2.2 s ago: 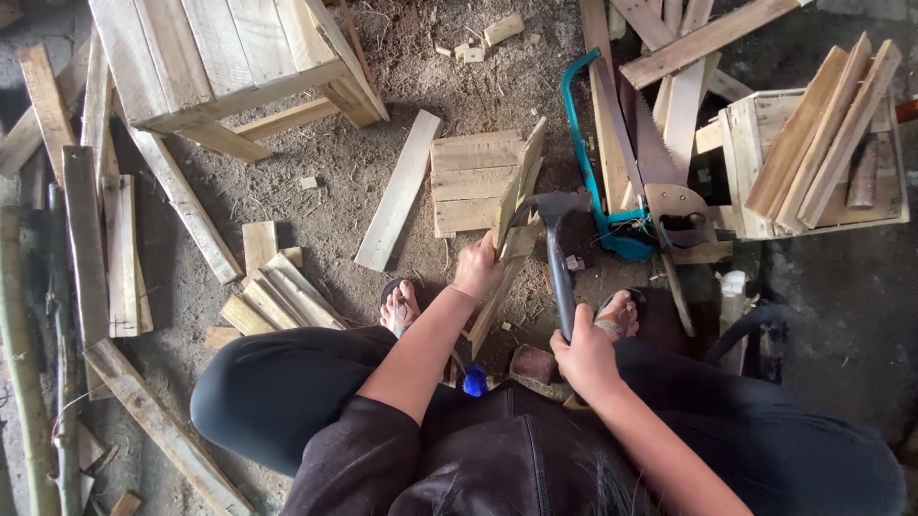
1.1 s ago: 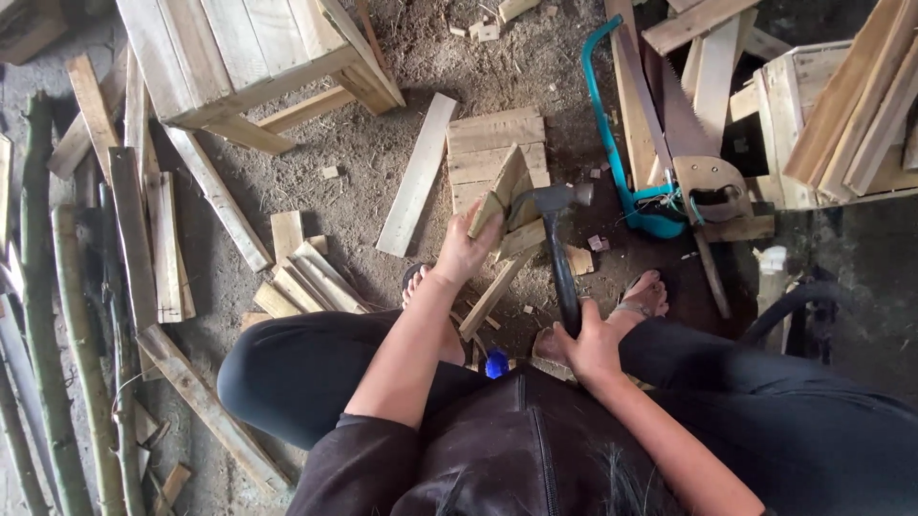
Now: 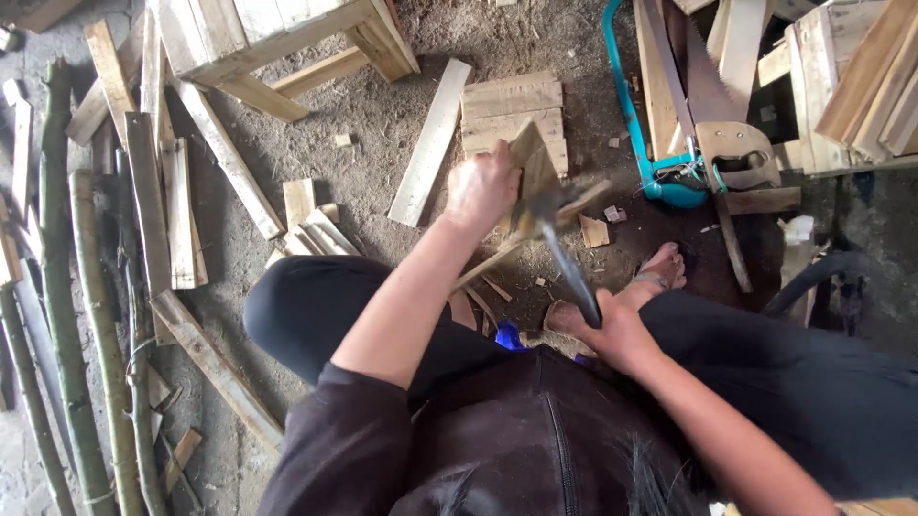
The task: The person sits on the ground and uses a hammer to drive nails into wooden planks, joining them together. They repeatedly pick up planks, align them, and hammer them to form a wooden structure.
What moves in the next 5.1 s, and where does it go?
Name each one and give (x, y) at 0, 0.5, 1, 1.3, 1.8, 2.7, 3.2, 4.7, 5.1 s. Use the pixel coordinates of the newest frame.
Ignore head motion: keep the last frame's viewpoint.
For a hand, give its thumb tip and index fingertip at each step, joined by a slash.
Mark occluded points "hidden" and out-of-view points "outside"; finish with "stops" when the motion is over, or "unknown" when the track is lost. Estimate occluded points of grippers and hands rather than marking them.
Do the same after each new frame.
claw hammer with dark handle: (562, 258) (594, 278) (615, 260) (617, 276) (604, 286) (569, 324) stops
brown plank with short diagonal cross piece: (535, 161) (510, 165) (499, 156) (516, 142) (556, 132) (608, 192) (564, 198) (481, 195) (486, 200)
pale yellowish plank: (525, 198) (489, 203) (483, 196) (510, 192) (545, 188) (552, 189) (512, 204) (523, 173) (530, 192)
tan plank with short angled piece underneath: (528, 239) (475, 309) stops
left hand: (515, 174)/(501, 165) (479, 164)/(462, 161) (445, 157)/(434, 154) (427, 158)/(420, 154) (448, 158)/(443, 154) (519, 206)/(504, 186) (486, 199)/(498, 196) (492, 221)/(490, 204) (477, 204)/(480, 198)
right hand: (573, 331)/(593, 318) (597, 343)/(610, 342) (605, 305)/(619, 312) (602, 301)/(613, 311) (607, 232)/(612, 212) (591, 252)/(594, 231) (561, 260)/(564, 234) (529, 196)/(531, 180) (534, 191)/(540, 174)

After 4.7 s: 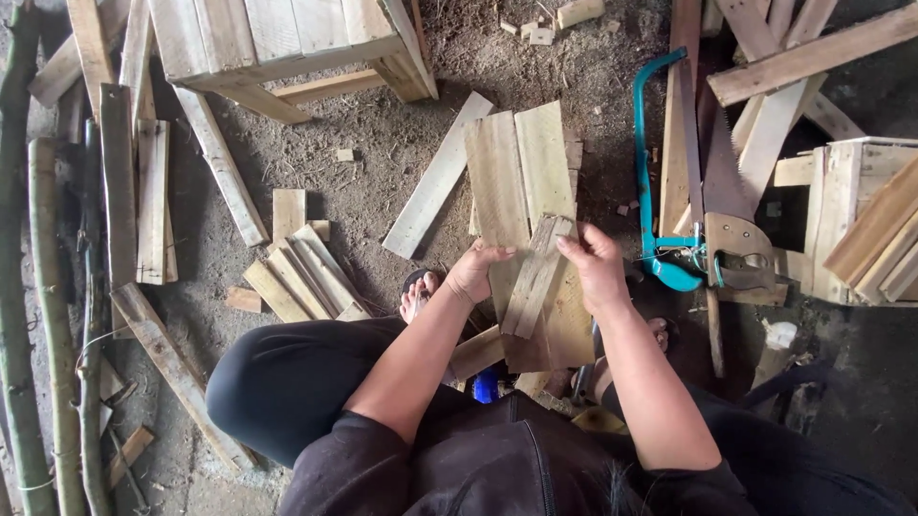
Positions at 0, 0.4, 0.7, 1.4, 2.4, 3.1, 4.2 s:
claw hammer with dark handle: (582, 376) (582, 376) (582, 376) (592, 322) (654, 252) (602, 239) (532, 218)
brown plank with short diagonal cross piece: (505, 229) (509, 236) (512, 233) (484, 211) (594, 293) (534, 242) (503, 224)
pale yellowish plank: (552, 215) (556, 236) (560, 235) (521, 218) (567, 273) (524, 213) (487, 195)
left hand: (511, 256)/(511, 237) (498, 236)/(501, 230) (504, 249)/(507, 234) (496, 238)/(483, 221) (551, 265)/(574, 271) (500, 229)/(502, 219) (465, 227)/(462, 216)
right hand: (556, 243)/(561, 226) (562, 238)/(571, 220) (570, 235)/(577, 219) (577, 334)/(603, 332) (638, 258)/(645, 256) (585, 245)/(595, 238) (520, 235)/(531, 245)

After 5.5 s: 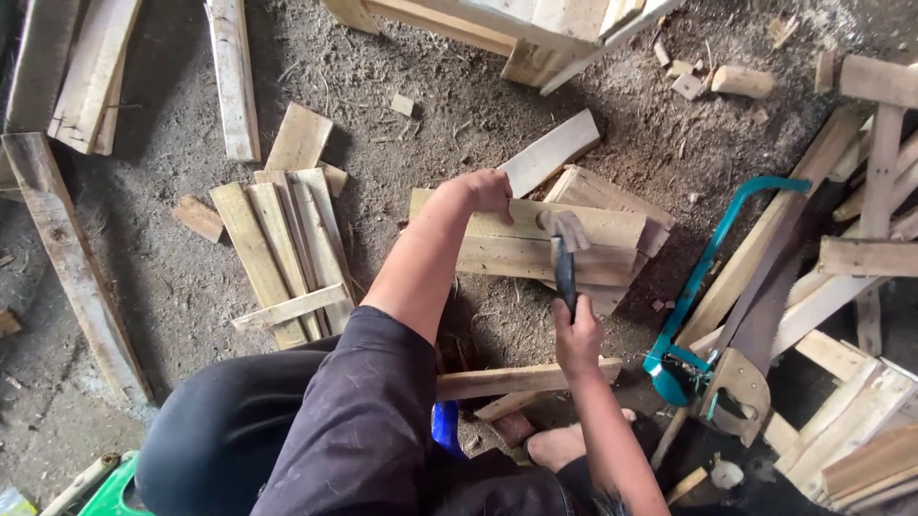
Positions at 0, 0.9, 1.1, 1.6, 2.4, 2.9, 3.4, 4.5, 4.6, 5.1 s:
claw hammer with dark handle: (565, 275) (641, 324) (705, 376) (675, 377) (617, 343) (627, 362) (670, 346) outside outside outside
brown plank with short diagonal cross piece: (528, 258) (544, 239) (591, 218) (589, 235) (590, 242) (590, 245) (590, 240) stops
pale yellowish plank: (526, 221) (548, 205) (589, 209) (585, 272) (586, 282) (587, 285) (586, 279) (576, 285) stops
left hand: (507, 226)/(506, 210) (527, 213)/(533, 197) (566, 217)/(573, 211) (575, 300)/(587, 282) (576, 275)/(605, 245) (577, 276)/(606, 244) (574, 272)/(607, 243) (627, 394)/(631, 398) (622, 395)/(621, 400) (583, 383)/(577, 391)
right hand: (551, 297)/(556, 303) (622, 349)/(611, 345) (661, 385)/(673, 383) (646, 395)/(679, 372) (610, 381)/(629, 351) (613, 381)/(626, 373) (647, 349)/(663, 356) outside outside outside

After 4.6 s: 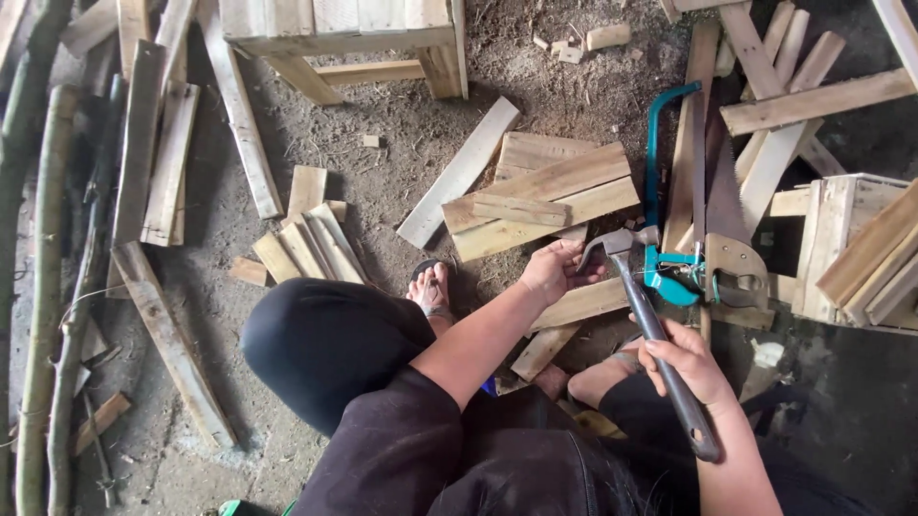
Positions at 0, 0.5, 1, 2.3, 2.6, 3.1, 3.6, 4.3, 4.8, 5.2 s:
claw hammer with dark handle: (648, 321) (614, 347) (664, 299) hidden (648, 248) stops
brown plank with short diagonal cross piece: (536, 188) (536, 188) (536, 188) (531, 194) (533, 190) (534, 188) (534, 185) (518, 198) (531, 196) (557, 188)
pale yellowish plank: (545, 225) (545, 225) (545, 225) (546, 205) (546, 193) (546, 193) (546, 193) (547, 212) (549, 214) (549, 243)
left hand: (579, 240)/(582, 246) (562, 264)/(562, 274) (558, 284)/(561, 287) (442, 217)/(424, 217) (439, 212)/(432, 212) (494, 207)/(495, 175) (472, 190)/(465, 177) (431, 219)/(435, 226) (433, 199)/(440, 213) (459, 146)/(465, 153)
right hand: (649, 342)/(634, 330) (609, 362)/(608, 351) (645, 324)/(659, 308) (593, 201)/(593, 202) (560, 191)/(560, 193) (564, 192)/(553, 185) (554, 259)/(552, 257) (613, 176)/(628, 163) (625, 132)/(626, 145) (652, 164)/(652, 170)

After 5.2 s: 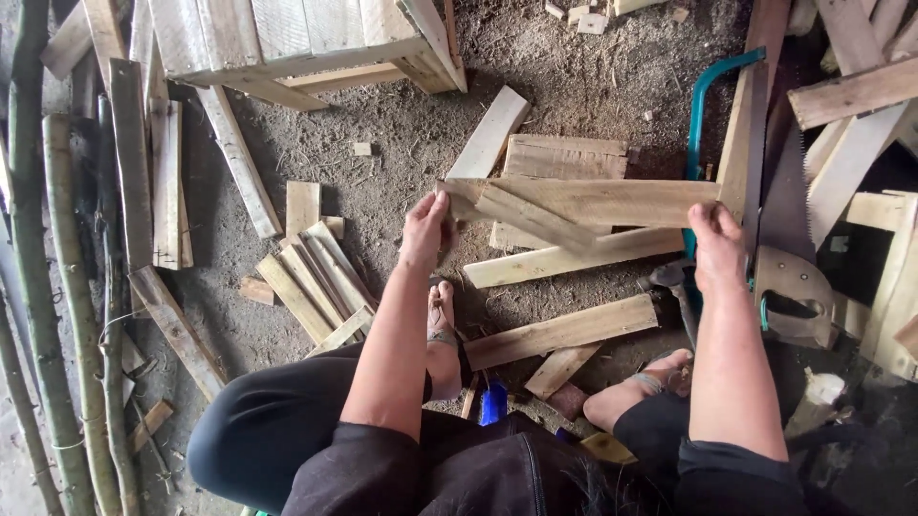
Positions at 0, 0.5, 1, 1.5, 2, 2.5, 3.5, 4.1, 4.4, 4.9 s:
claw hammer with dark handle: (686, 312) (686, 312) (693, 310) (688, 331) (715, 316) (619, 273) (498, 230) (487, 220) (494, 220) (756, 374)
brown plank with short diagonal cross piece: (579, 202) (553, 214) (540, 206) (534, 202) (540, 202) (542, 207) (544, 197) (543, 197) (545, 194) (588, 168)
left hand: (446, 194)/(455, 198) (446, 227)/(427, 198) (446, 223)/(439, 217) (453, 211)/(451, 216) (463, 209)/(459, 215) (469, 210)/(463, 210) (470, 202)/(466, 202) (471, 202)/(467, 201) (472, 200)/(468, 201) (568, 248)/(586, 238)
right hand: (693, 202)/(693, 209) (669, 227)/(676, 185) (696, 290)/(708, 287) (676, 316)/(694, 311) (708, 324)/(733, 312) (599, 276)/(618, 273) (495, 239)/(512, 240) (495, 230)/(507, 218) (504, 226)/(519, 216) (760, 365)/(750, 353)

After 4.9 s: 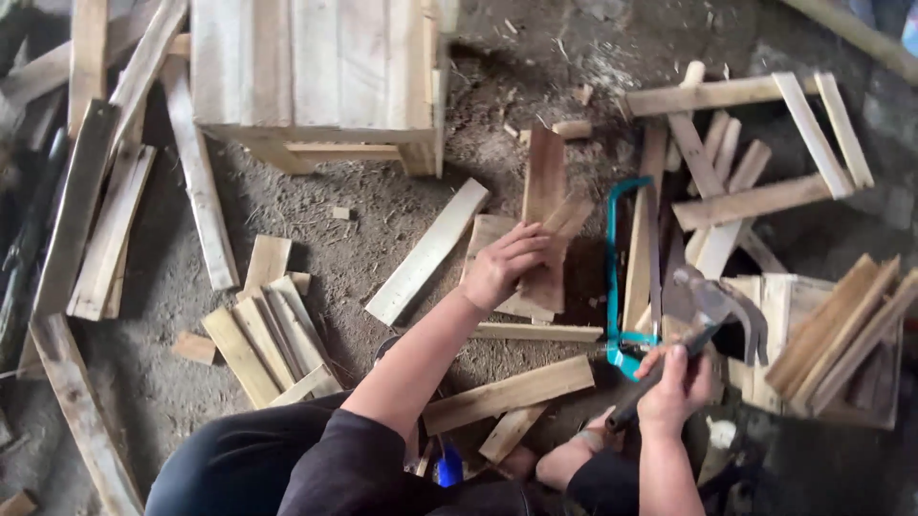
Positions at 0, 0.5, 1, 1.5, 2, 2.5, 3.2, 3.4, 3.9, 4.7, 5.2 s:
claw hammer with dark handle: (677, 355) (603, 369) (538, 292) (517, 300) (531, 287) (555, 242) (649, 423) (663, 466) (855, 502) (665, 409) (692, 448)
brown plank with short diagonal cross piece: (544, 215) (533, 233) (525, 213) (536, 208) (537, 210) (531, 212) (535, 238) (535, 238) (535, 238) (552, 225) (574, 221)
left hand: (540, 262)/(555, 254) (493, 296)/(504, 289) (501, 280)/(484, 253) (499, 273)/(488, 239) (489, 270)/(487, 239) (488, 275)/(481, 236) (536, 349)/(540, 341) (542, 404)/(543, 398) (516, 375)/(497, 368) (517, 291)/(522, 260) (532, 339)/(558, 314)
right hand: (678, 352)/(670, 346) (590, 342)/(610, 325) (523, 288)/(526, 256) (505, 301)/(504, 267) (508, 292)/(505, 256) (534, 244)/(523, 228) (617, 405)/(600, 350) (638, 447)/(633, 389) outside/(830, 445) (662, 427)/(675, 406) (798, 428)/(793, 390)

